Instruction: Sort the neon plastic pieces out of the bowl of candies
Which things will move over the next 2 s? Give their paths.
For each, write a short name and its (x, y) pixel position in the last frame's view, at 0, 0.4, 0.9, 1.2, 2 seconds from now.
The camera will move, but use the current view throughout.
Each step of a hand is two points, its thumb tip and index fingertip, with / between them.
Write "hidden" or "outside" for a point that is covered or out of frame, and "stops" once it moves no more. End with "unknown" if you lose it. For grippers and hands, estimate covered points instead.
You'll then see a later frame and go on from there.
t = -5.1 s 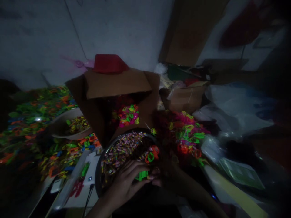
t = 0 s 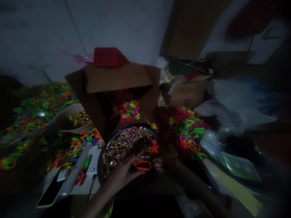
neon orange plastic piece: (143, 165) (144, 164) (142, 164) (140, 160) (142, 166)
left hand: (141, 171)/(141, 162) (144, 169)/(146, 159) (145, 165)/(144, 162) (145, 160)/(143, 159) (146, 168)/(144, 164)
right hand: (157, 166)/(153, 162) (154, 167)/(146, 161) (153, 165)/(150, 158) (153, 162)/(150, 156) (151, 169)/(147, 166)

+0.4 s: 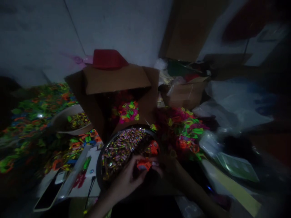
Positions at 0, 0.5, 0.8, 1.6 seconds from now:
neon orange plastic piece: (144, 165) (141, 166) (140, 161) (141, 167)
left hand: (144, 171)/(145, 160) (145, 166)/(144, 164) (145, 161)/(143, 160) (145, 169)/(144, 165)
right hand: (153, 168)/(146, 162) (153, 167)/(149, 159) (152, 163)/(149, 157) (151, 170)/(147, 167)

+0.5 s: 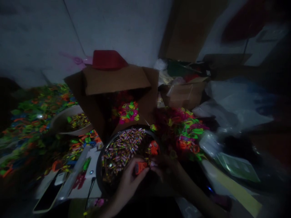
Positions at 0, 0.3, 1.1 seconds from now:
right hand: (153, 167)/(149, 160) (152, 164)/(149, 157) (151, 171)/(147, 168)

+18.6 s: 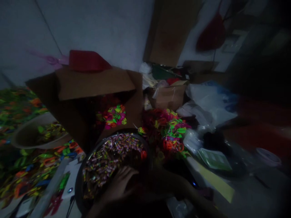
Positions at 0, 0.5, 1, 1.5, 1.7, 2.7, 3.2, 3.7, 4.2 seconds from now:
neon orange plastic piece: (144, 155) (142, 151) (142, 150) (142, 148) (142, 149) (141, 153) (140, 155) (144, 166) (153, 123)
left hand: (134, 179)/(137, 174) (143, 153)/(142, 152) (144, 150)/(142, 152) (143, 149)/(142, 148) (143, 150)/(141, 150) (139, 154)/(141, 153) (139, 155)/(142, 151) (144, 166)/(144, 167) (117, 177)/(119, 164)

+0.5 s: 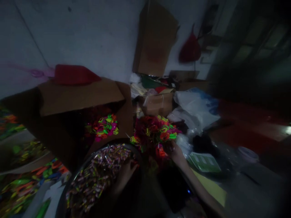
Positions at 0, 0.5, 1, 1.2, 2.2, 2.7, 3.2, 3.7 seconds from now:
neon orange plastic piece: (135, 164) (134, 162) (132, 161) (132, 163) (132, 167) (131, 169) (135, 181) (143, 133)
left hand: (136, 165)/(135, 165) (136, 162)/(134, 165) (134, 162)/(133, 161) (133, 163)/(132, 164) (130, 168)/(132, 166) (130, 169)/(133, 165) (136, 181)/(135, 183) (107, 198)/(108, 182)

